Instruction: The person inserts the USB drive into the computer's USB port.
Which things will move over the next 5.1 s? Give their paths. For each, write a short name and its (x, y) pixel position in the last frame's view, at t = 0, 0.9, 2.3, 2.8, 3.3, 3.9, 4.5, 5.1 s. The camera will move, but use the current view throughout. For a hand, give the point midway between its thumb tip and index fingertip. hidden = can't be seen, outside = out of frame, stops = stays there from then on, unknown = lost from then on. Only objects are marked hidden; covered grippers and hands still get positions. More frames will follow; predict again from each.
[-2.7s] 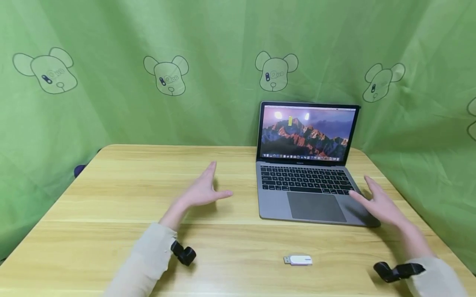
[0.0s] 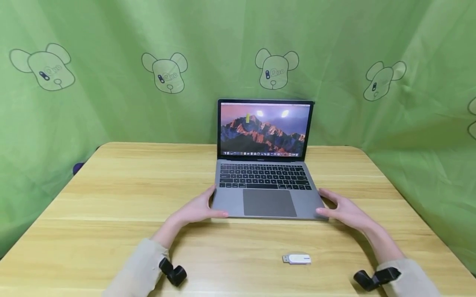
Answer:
white USB flash drive: (297, 259) (297, 259) (297, 259) (297, 259) (326, 247) (328, 238) (339, 216) (340, 193)
right hand: (329, 198) (330, 200) (336, 203) (335, 224) (333, 247) (336, 241) (347, 220) (348, 196)

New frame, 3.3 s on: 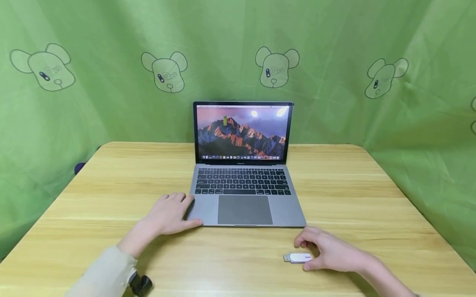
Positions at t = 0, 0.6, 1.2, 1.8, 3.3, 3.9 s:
white USB flash drive: (298, 257) (300, 247) (312, 224) (316, 199) (301, 179) (302, 181)
right hand: (309, 256) (313, 249) (324, 226) (327, 200) (313, 179) (313, 181)

